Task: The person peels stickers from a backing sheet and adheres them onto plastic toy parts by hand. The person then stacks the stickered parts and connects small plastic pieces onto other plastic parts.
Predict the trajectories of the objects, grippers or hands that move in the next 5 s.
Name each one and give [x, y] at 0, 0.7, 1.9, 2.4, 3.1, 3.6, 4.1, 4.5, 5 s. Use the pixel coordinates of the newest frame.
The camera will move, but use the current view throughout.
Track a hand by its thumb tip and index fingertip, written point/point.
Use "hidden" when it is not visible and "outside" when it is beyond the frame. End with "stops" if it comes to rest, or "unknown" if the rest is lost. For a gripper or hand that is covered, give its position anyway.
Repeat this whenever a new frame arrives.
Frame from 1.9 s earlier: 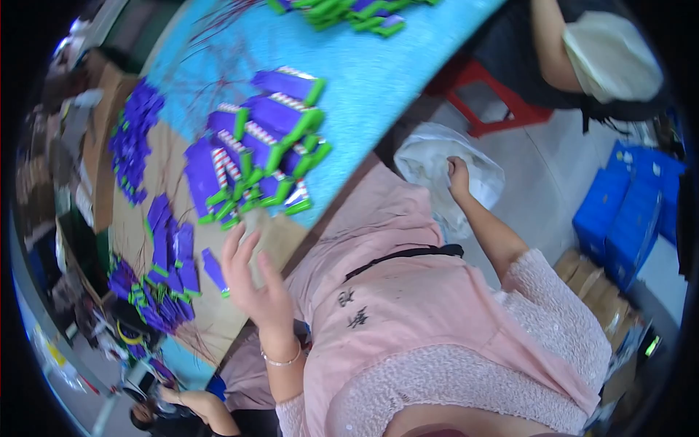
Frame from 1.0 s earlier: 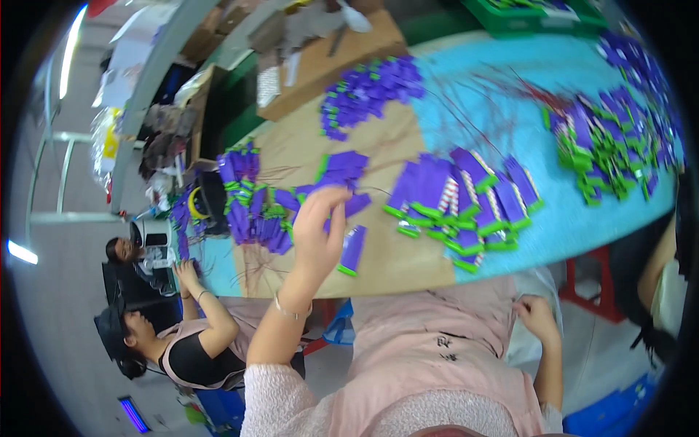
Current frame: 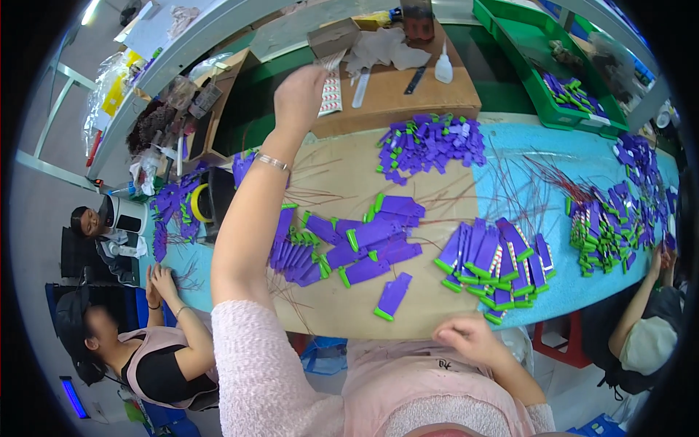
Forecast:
sticker backing sheet: [333, 62] [471, 346] [486, 356] [503, 355] [495, 361] [483, 344] [495, 348] [499, 361] [502, 346]
purple toy wing with green tip: [392, 296] [392, 296] [395, 291] [497, 325] [486, 326] [473, 321] [480, 324] [492, 329] [482, 319]
red and white striped sticker: hidden [459, 334] hidden hidden [442, 325] [459, 322] [467, 319] [478, 326] [480, 331]
left hand: [329, 85]/[331, 82] [453, 336]/[455, 323] [400, 305]/[383, 273] [497, 357]/[505, 314] [444, 322]/[441, 313] [456, 316]/[454, 306] [460, 322]/[456, 306] [463, 336]/[463, 323] [472, 334]/[471, 316]
right hand: [444, 333]/[440, 334] [463, 336]/[461, 329] [479, 323]/[464, 321] [512, 311]/[501, 317] [496, 325]/[483, 320] [477, 319]/[466, 312] [483, 325]/[472, 317] [497, 337]/[492, 323] [490, 330]/[497, 312]

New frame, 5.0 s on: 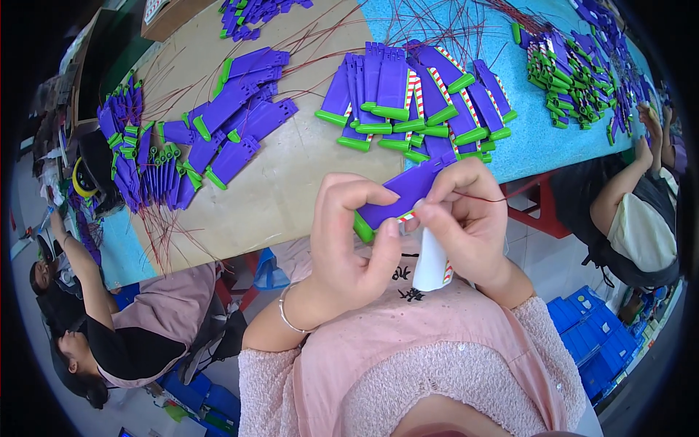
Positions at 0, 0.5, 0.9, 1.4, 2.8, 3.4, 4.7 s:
sticker backing sheet: [433, 262] [459, 225] [385, 200] [393, 214] [445, 258] [430, 266] [435, 203]
purple toy wing with green tip: [402, 197] [395, 89] [395, 89] [395, 89] [395, 89] [395, 89] hidden
purple toy wing with green tip: [232, 162] [232, 162] [232, 162] [232, 162] [402, 200] [409, 198] [409, 94]
red and white striped sticker: [404, 217] [414, 90] [414, 90] [414, 90] [414, 90] [414, 90] hidden
red and white striped sticker: hidden hidden [372, 192] hidden [376, 204] [374, 198] [425, 95]
left hand: [396, 223]/[384, 195] [424, 191]/[422, 156] [377, 197]/[361, 166] [355, 237]/[360, 227] [364, 198]/[359, 185] [381, 210]/[367, 173] [408, 200]/[406, 171]
right hand: [425, 213]/[428, 182] [473, 159]/[464, 136] [398, 192]/[401, 171] [397, 180]/[391, 185] [406, 192]/[390, 191] [410, 218]/[393, 202] [440, 173]/[436, 148]

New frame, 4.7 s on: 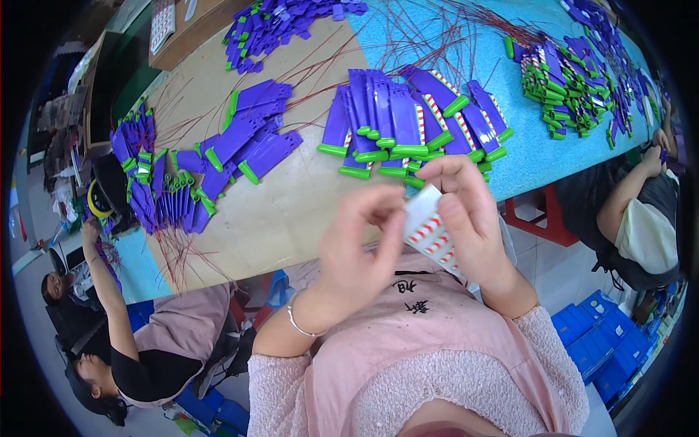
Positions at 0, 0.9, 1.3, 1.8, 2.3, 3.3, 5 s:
sticker backing sheet: [430, 227] [415, 235] [428, 266] [435, 276] [437, 275] [434, 280] [403, 247]
purple toy wing with green tip: [233, 142] [233, 142] [272, 163] [400, 225] [401, 223] [394, 228] [398, 131]
red and white striped sticker: [424, 229] [297, 158] [327, 187] [370, 229] [376, 229] [405, 246] [415, 133]
left hand: [406, 224]/[403, 198] [316, 201]/[302, 183] [286, 182]/[255, 146] [359, 223]/[357, 209] [368, 229]/[362, 213] [397, 250]/[381, 219] [380, 238]/[370, 228]
right hand: [434, 199]/[431, 175] [417, 193]/[406, 191] [396, 206]/[379, 195] [410, 212]/[402, 225] [411, 212]/[398, 222] [414, 247]/[422, 223] [410, 216]/[407, 213]

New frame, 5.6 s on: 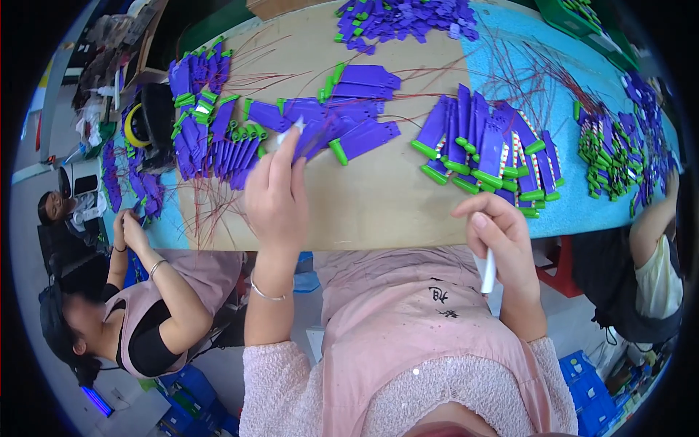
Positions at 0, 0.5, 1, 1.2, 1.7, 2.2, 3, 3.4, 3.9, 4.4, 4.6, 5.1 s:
sticker backing sheet: [486, 270] [504, 287] [504, 288] [505, 288] [511, 277] [507, 285] [495, 284] [511, 279] [529, 268] [483, 231] [474, 250] [491, 256]
purple toy wing with green tip: [311, 140] [495, 237] [501, 238] [502, 238] [504, 229] [500, 237] [505, 237] [499, 234] [494, 149] stops
red and white striped sticker: [292, 131] [465, 220] [486, 237] [484, 237] [480, 256] [484, 236] [481, 231] [495, 252] [501, 164] [507, 158] stops
red and white striped sticker: hidden hidden hidden hidden hidden hidden hidden hidden hidden [477, 227] [470, 229] [331, 102]
left hand: [307, 165]/[292, 128] [449, 218]/[446, 209] [468, 238]/[462, 224] [466, 242]/[459, 227] [446, 259]/[452, 256] [464, 237]/[460, 223] [471, 243]/[471, 215] [478, 253]/[462, 226] [479, 195]/[485, 154] [474, 231]/[476, 206] [464, 241]/[460, 231] [369, 154]/[353, 105]
right hand: [474, 218]/[458, 214] [500, 231]/[479, 229] [493, 231]/[482, 242] [496, 230]/[482, 242] [506, 220]/[495, 233] [492, 227]/[485, 245] [486, 255]/[473, 245] [495, 250]/[505, 221] [533, 221]/[523, 197] [494, 235]/[494, 234] [487, 231]/[484, 227] [490, 218]/[478, 226]

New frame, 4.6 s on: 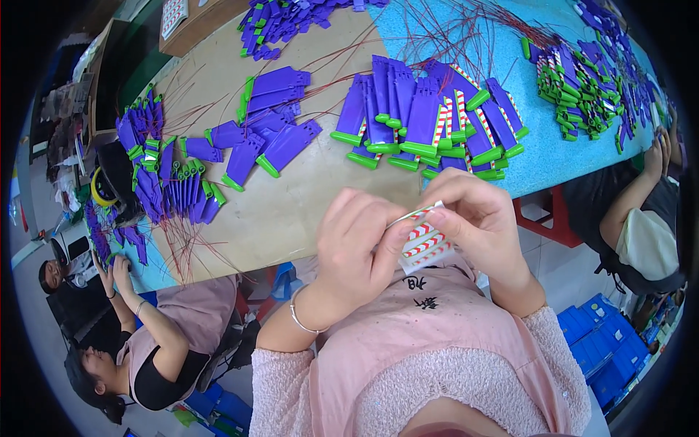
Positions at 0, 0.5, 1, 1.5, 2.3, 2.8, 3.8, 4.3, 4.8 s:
sticker backing sheet: [422, 238] [447, 239] [455, 278] [455, 292] [471, 281] [467, 279] [464, 279] [458, 267] [483, 257]
purple toy wing with green tip: [288, 147] [288, 147] [412, 229] [422, 261] [433, 243] [431, 241] [437, 226] [429, 213] [426, 158]
red and white striped sticker: [413, 215] [249, 120] [392, 189] [424, 141] [357, 209] [413, 240] [414, 225] [431, 234] [437, 170]
left hand: [411, 229]/[403, 219] [300, 158]/[264, 117] [404, 249]/[373, 197] [431, 222]/[403, 150] [342, 217]/[338, 198] [402, 242]/[392, 227] [398, 241]/[392, 223] [420, 240]/[416, 216] [463, 196]/[454, 167]
right hand: [430, 215]/[428, 211] [437, 197]/[428, 208] [420, 242]/[402, 229] [420, 266]/[408, 258] [442, 233]/[429, 242] [436, 226]/[426, 238] [454, 233]/[441, 219] [448, 231]/[451, 209] [489, 186]/[487, 166]

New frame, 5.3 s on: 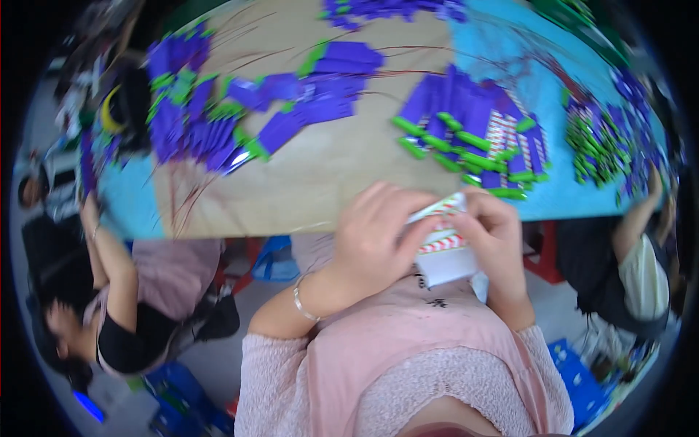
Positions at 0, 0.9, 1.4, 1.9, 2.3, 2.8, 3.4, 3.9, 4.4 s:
sticker backing sheet: [442, 243] [483, 268] [489, 274] [488, 272] [475, 281] [495, 270] [516, 254] [478, 242] [457, 230]
purple toy wing with green tip: [277, 132] [294, 129] [465, 221] [467, 220] [471, 225] [468, 217] [482, 130] stops
red and white striped sticker: [436, 208] [294, 110] [446, 208] [463, 215] [448, 223] [478, 233] [498, 136] stops
red and white striped sticker: hidden hidden hidden hidden hidden hidden hidden [470, 204] [456, 248]
left hand: [435, 223]/[431, 206] [299, 153]/[282, 115] [433, 207]/[429, 195] [447, 215]/[439, 204] [458, 220]/[457, 189] [463, 232]/[451, 203] [478, 182]/[483, 147] [462, 218]/[463, 201] [405, 236]/[430, 225]
right hand: [454, 220]/[456, 218] [462, 223]/[447, 217] [478, 212]/[460, 211] [477, 213]/[459, 216] [467, 241]/[455, 236] [481, 232]/[488, 210] [521, 207]/[519, 192] [482, 214]/[476, 211] [472, 201]/[466, 204]

